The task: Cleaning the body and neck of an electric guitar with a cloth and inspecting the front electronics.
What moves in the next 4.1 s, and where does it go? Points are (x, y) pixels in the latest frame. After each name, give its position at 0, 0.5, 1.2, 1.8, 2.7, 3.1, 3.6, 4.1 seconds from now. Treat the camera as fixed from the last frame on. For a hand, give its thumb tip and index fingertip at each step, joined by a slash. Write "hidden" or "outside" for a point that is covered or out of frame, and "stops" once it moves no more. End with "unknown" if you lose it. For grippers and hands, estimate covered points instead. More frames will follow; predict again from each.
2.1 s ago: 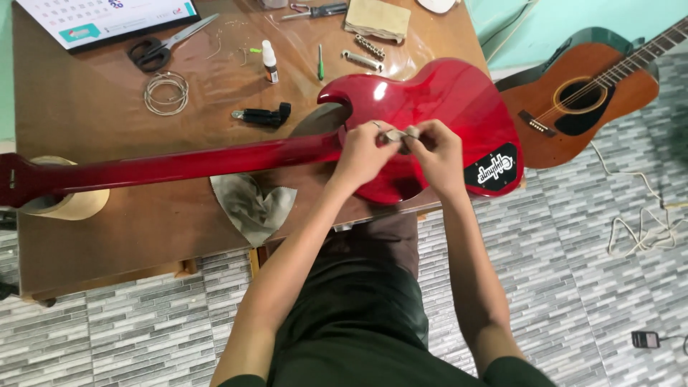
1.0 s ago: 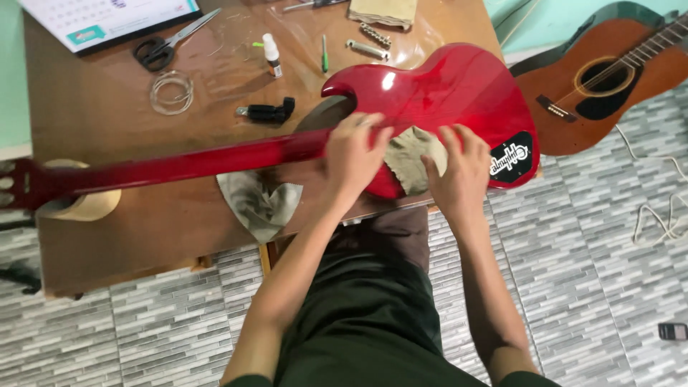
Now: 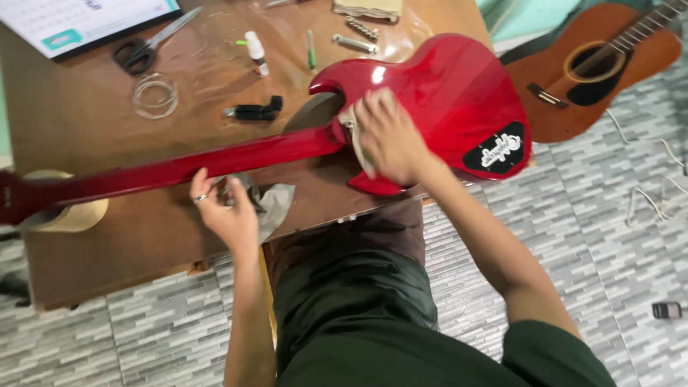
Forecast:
beige polishing cloth: (363, 131) (346, 89) (358, 97) (367, 164) (402, 68) (348, 66) (404, 65) (404, 65)
left hand: (231, 182)/(202, 173) (235, 187)/(190, 174) (241, 189)/(190, 177) stops
right hand: (366, 141)/(364, 120) (347, 102)/(348, 78) (363, 115)/(366, 96) (367, 180)/(368, 152) (389, 76)/(393, 64) (344, 73)/(339, 53) (388, 66)/(388, 58) (391, 71)/(387, 72)

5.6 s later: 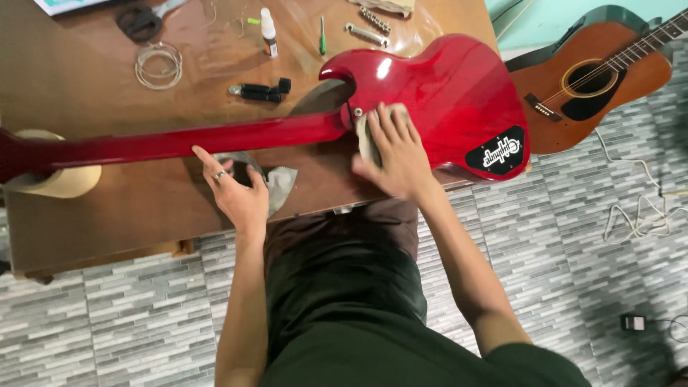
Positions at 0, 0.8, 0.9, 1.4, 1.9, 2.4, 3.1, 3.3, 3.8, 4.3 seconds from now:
beige polishing cloth: (372, 133) (364, 175) (360, 175) (386, 131) outside outside stops
left hand: (247, 171)/(196, 151) (339, 172)/(339, 174) (331, 170)/(335, 168) (365, 125)/(366, 115) (328, 141)/(332, 135) (177, 142)/(186, 150) (232, 142)/(226, 147) (210, 146)/(228, 159) (162, 135)/(176, 124) (163, 120)/(174, 131)
right hand: (355, 163)/(371, 112) (400, 154)/(374, 152) (391, 163)/(383, 163) (411, 109)/(408, 106) outside (448, 75)/(457, 62) (515, 89)/(514, 107) (515, 89)/(512, 109) (509, 82)/(518, 108) (507, 76)/(522, 104)

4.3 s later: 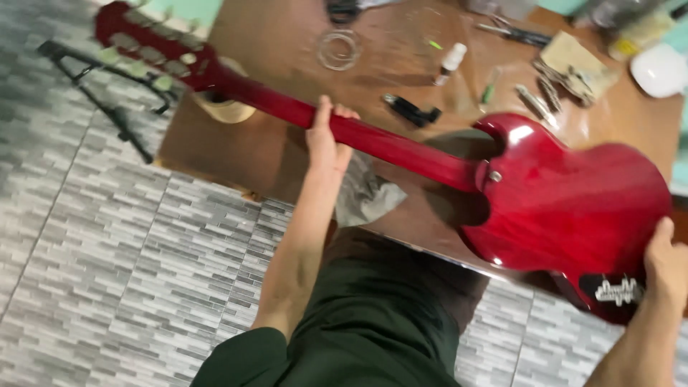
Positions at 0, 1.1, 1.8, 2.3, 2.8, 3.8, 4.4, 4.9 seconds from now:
red electric guitar: (503, 185) (679, 206) (518, 203) (516, 194) (518, 193) (511, 203) (507, 180) (521, 206)
roll of masking tape: (225, 97) (225, 97) (225, 97) (225, 97) (225, 97) (244, 104) (233, 92) (227, 93)
left hand: (327, 97)/(329, 110) outside (332, 103)/(338, 102) (330, 112)/(337, 112) (336, 115)/(344, 115) (269, 116)/(223, 108) (253, 105)/(222, 88) (242, 89)/(228, 108)

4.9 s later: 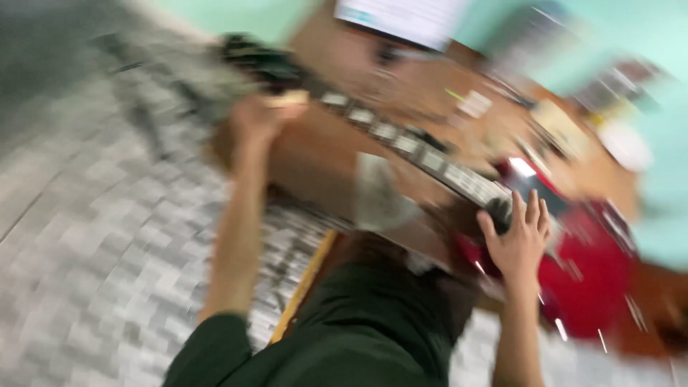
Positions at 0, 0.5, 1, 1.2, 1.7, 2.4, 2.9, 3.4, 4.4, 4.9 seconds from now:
red electric guitar: (527, 228) (497, 210) (498, 204) (499, 206) (510, 200) stops
grey stained cloth: (383, 199) (383, 199) (383, 199) (383, 199) (385, 193) (467, 233) (593, 234) (567, 234) (565, 239) (562, 219)
left hand: (298, 98)/(278, 114) (291, 103)/(244, 74) (293, 107)/(247, 83) (281, 120)/(260, 103) (367, 178)/(358, 170) (453, 243)/(447, 242) (421, 202)/(418, 208) (413, 202)/(407, 209) stops
right hand: (486, 218)/(523, 196) (615, 331)/(626, 327) (613, 317)/(596, 332) (617, 323)/(602, 330) (413, 230)/(426, 214) (456, 235)/(484, 227) (586, 230)/(585, 226) (568, 214)/(563, 215) (566, 229)/(570, 234) (574, 232)/(575, 241)

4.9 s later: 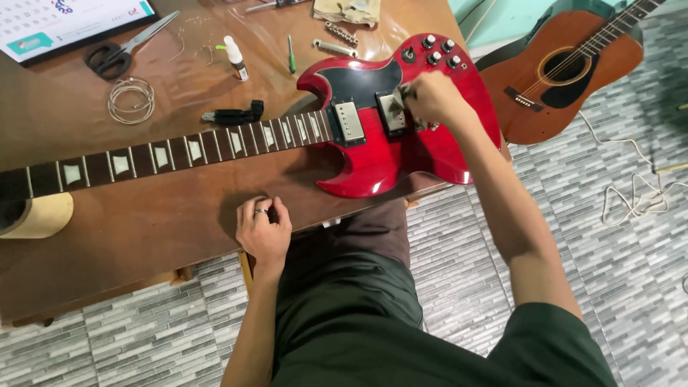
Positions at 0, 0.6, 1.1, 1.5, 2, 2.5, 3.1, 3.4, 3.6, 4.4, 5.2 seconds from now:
grey stained cloth: (403, 101) (408, 101) (398, 82) (419, 96) (408, 105) (412, 97) (410, 115) (412, 113) (415, 95) (407, 94) (400, 82)
left hand: (272, 199)/(274, 207) (272, 200)/(273, 208) (272, 199)/(273, 207) (274, 201)/(273, 205) (273, 201)/(271, 206) (273, 200)/(272, 206) (277, 200)/(274, 204) (326, 200)/(311, 181) (324, 197)/(312, 179) stops
right hand: (420, 104)/(425, 112) (411, 108)/(415, 115) (407, 88)/(405, 97) (432, 90)/(433, 79) (420, 112)/(418, 113) (410, 111)/(405, 107) (412, 118)/(411, 109) (416, 124)/(409, 117) (415, 111)/(413, 109) (409, 107)/(406, 105) (409, 87)/(399, 85)

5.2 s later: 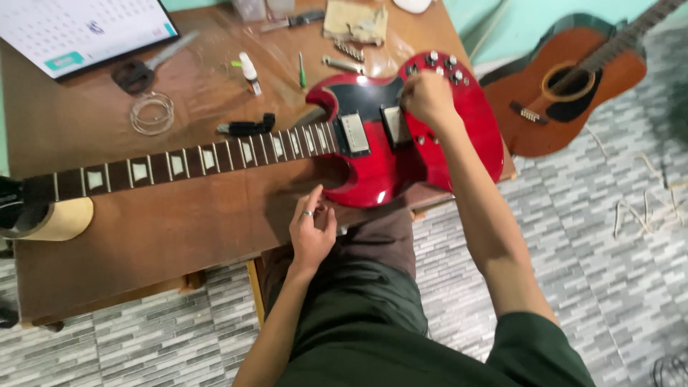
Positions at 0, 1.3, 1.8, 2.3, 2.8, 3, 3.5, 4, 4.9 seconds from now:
beige polishing cloth: (364, 29) (364, 29) (364, 29) (364, 29) (410, 27) (401, 101) (407, 91) stops
grey stained cloth: (406, 95) (408, 93) (397, 97) (392, 59) stops
right hand: (415, 99)/(406, 97) (417, 96)/(410, 91) (415, 97)/(405, 94) (387, 31)/(392, 32) (420, 27)/(421, 36) (408, 103)/(403, 95) (412, 102)/(412, 97) (408, 104)/(404, 97) (421, 91)/(413, 85)

